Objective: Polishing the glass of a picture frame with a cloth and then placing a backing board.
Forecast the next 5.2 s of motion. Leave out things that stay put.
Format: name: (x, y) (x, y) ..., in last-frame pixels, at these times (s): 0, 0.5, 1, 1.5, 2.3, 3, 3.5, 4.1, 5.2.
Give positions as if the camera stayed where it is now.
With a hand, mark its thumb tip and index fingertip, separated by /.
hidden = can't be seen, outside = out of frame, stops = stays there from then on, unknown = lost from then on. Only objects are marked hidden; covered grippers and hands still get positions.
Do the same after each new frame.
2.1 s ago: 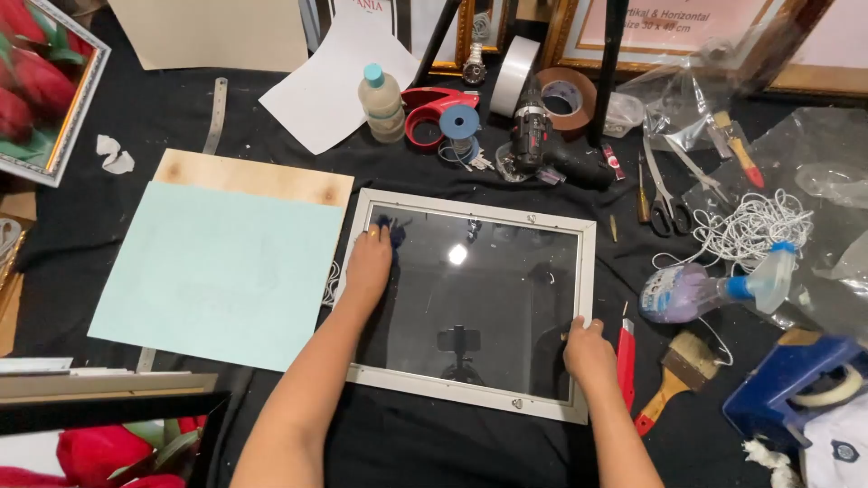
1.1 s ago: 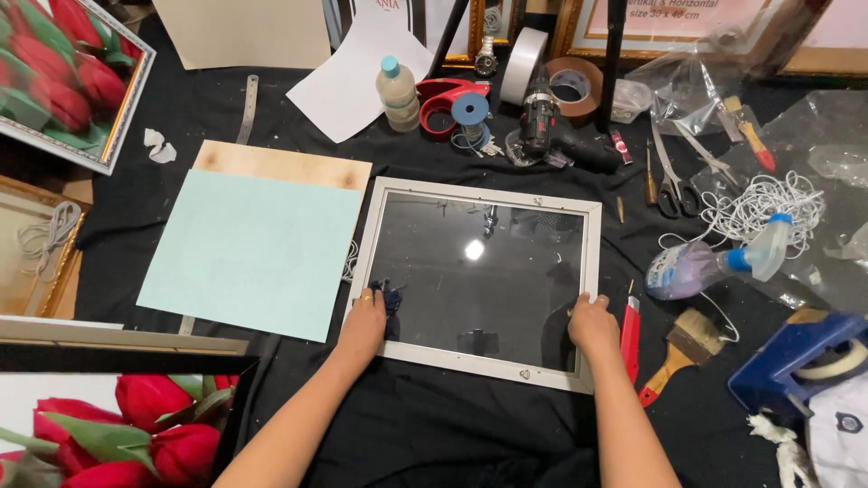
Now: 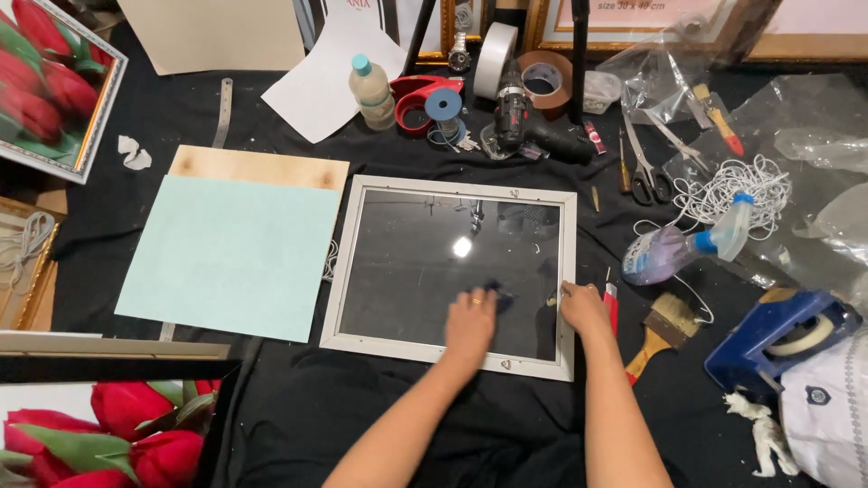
dark blue cloth: (490, 297) (419, 266) (503, 260) (406, 228) (397, 202) (528, 213) (441, 230) (471, 279) (420, 302)
left hand: (485, 308)/(491, 294) (424, 279)/(420, 262) (496, 274)/(504, 260) (410, 250)/(404, 228) (397, 224)/(400, 203) (535, 237)/(538, 216) (438, 257)/(449, 234) (478, 306)/(480, 280) (425, 314)/(439, 309)

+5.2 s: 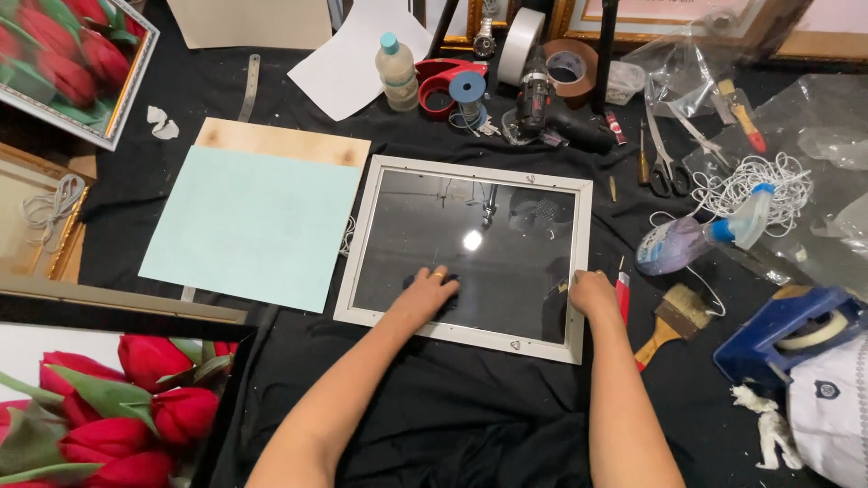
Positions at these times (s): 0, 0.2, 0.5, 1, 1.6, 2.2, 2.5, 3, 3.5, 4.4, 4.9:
dark blue cloth: (433, 283) (492, 294) (541, 314) (381, 279) (499, 295) (499, 296) (497, 294) (474, 263) (400, 235) (445, 205) (438, 313)
left hand: (438, 294)/(452, 291) (511, 310)/(522, 308) (559, 333)/(566, 333) (372, 284)/(388, 278) (513, 311)/(515, 295) (409, 271)/(407, 250) (350, 260)/(347, 258) (356, 261)/(357, 255) (359, 264)/(356, 257) (359, 264)/(359, 245) (360, 262)/(360, 242)
right hand: (578, 285)/(576, 278) (579, 286)/(577, 279) (580, 286)/(577, 279) (580, 287)/(578, 276) (582, 288)/(585, 279) (579, 269)/(585, 251) (497, 299)/(514, 278) (487, 273)/(476, 242) (399, 241)/(394, 229) (446, 212)/(433, 206) (444, 319)/(425, 308)

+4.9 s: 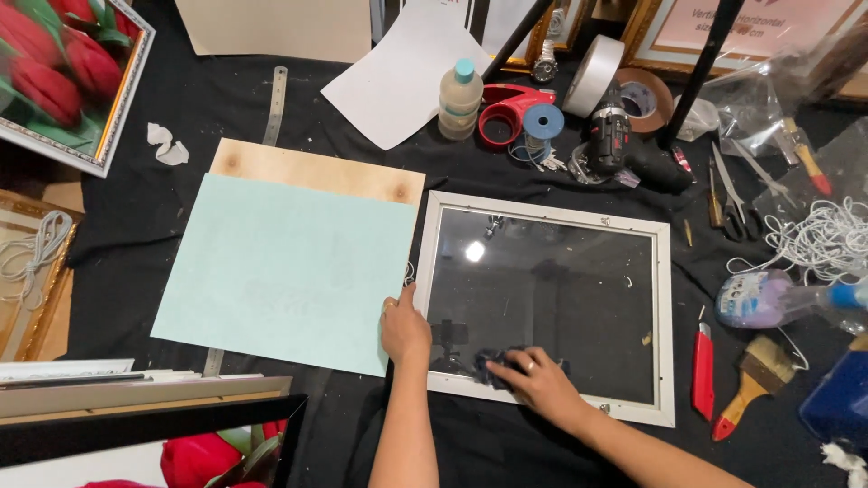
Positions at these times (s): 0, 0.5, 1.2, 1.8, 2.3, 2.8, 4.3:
dark blue cloth: (499, 367) (551, 234) (585, 250) (586, 371) (617, 243) (617, 337) (488, 336)
white picture frame with glass: (544, 306) (544, 304) (543, 306) (542, 304) (545, 305) (539, 309) (557, 323)
left hand: (414, 314)/(411, 290) (412, 314)/(410, 290) (410, 314)/(408, 289) (414, 311)/(412, 286) (414, 313)/(411, 290) (415, 320)/(406, 300) (503, 364)/(490, 338)
right hand: (512, 378)/(490, 366) (568, 243)/(552, 229) (606, 255)/(585, 246) (618, 401)/(583, 371) (634, 251)/(623, 234) (622, 366)/(619, 334) (704, 421)/(692, 383)

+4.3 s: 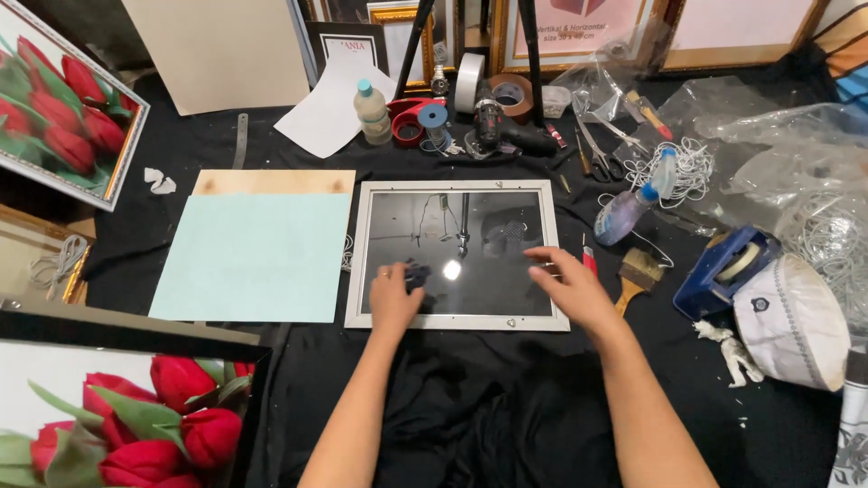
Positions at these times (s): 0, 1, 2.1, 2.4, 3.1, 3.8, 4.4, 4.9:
dark blue cloth: (410, 277) (382, 287) (373, 255) (464, 251) (373, 211) (522, 218) (454, 206) (501, 215)
white picture frame with glass: (456, 252) (457, 251) (453, 259) (452, 257) (453, 258) (454, 257) (430, 263) (445, 262)
left hand: (418, 290)/(406, 272) (399, 302)/(388, 287) (379, 275)/(374, 265) (481, 262)/(478, 238) (369, 227)/(371, 211) (546, 229)/(543, 208) (459, 218)/(465, 205) (516, 230)/(521, 223)
right hand: (531, 271)/(526, 251) (558, 239)/(549, 230) (542, 249)/(542, 239) (546, 236)/(548, 225) (543, 235)/(537, 229) stops

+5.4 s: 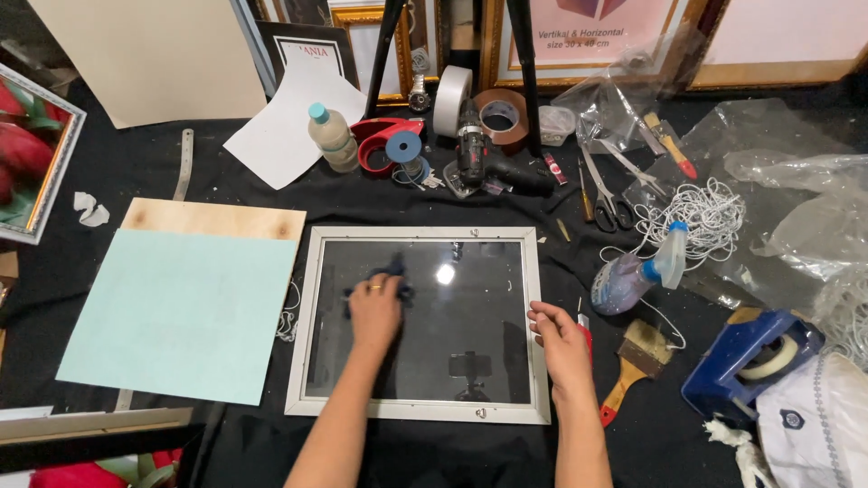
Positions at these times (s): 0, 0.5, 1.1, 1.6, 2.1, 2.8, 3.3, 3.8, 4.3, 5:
dark blue cloth: (384, 283) (494, 343) (327, 337) (494, 366) (384, 359) (323, 343) (441, 343) (396, 317) (390, 297) (365, 272)
left hand: (392, 298)/(398, 278) (516, 359)/(517, 331) (321, 354)/(324, 338) (509, 375)/(517, 367) (383, 367)/(395, 359) (310, 356)/(319, 349) (452, 352)/(455, 351) (395, 329)/(398, 324) (395, 319)/(397, 306) (364, 289)/(372, 277)
right hand: (542, 317)/(531, 306) (538, 316)/(531, 304) (538, 316)/(530, 303) (539, 317)/(531, 304) (535, 316)/(527, 304) (525, 324)/(523, 313) (519, 322)/(516, 310) (546, 323)/(578, 311) (504, 342)/(529, 329) (511, 336)/(544, 322)

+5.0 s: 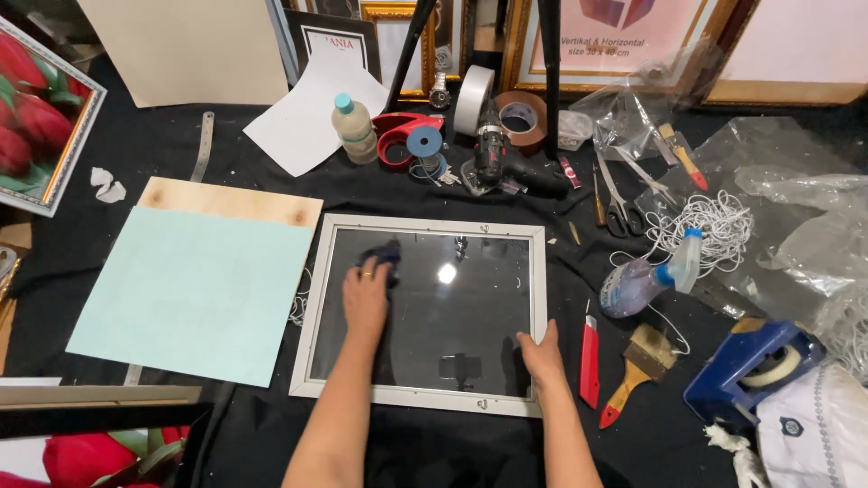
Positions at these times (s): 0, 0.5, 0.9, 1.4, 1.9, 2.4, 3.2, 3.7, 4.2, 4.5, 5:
dark blue cloth: (380, 263) (505, 255) (454, 249) (453, 249) (497, 259) (345, 258) (334, 301) (510, 365) (337, 341) (417, 358) (348, 349)
white picture frame with glass: (425, 312) (422, 317) (414, 318) (399, 317) (427, 322) stops
left hand: (378, 279)/(386, 268) (511, 281)/(516, 265) (442, 269)/(453, 259) (446, 274)/(452, 260) (487, 290)/(498, 273) (341, 286)/(344, 271) (332, 321)/(334, 314) (517, 379)/(519, 383) (326, 351)/(331, 344) (416, 373)/(422, 370) (338, 357)/(348, 350)
right hand: (522, 333)/(553, 322) (521, 340)/(548, 324) (526, 337)/(549, 324) (508, 352)/(530, 332) (540, 351)/(558, 358) (538, 350)/(555, 353) (538, 353)/(551, 343) (547, 349)/(550, 339) (545, 353)/(546, 340) (544, 352)/(549, 340) (537, 352)/(546, 341)

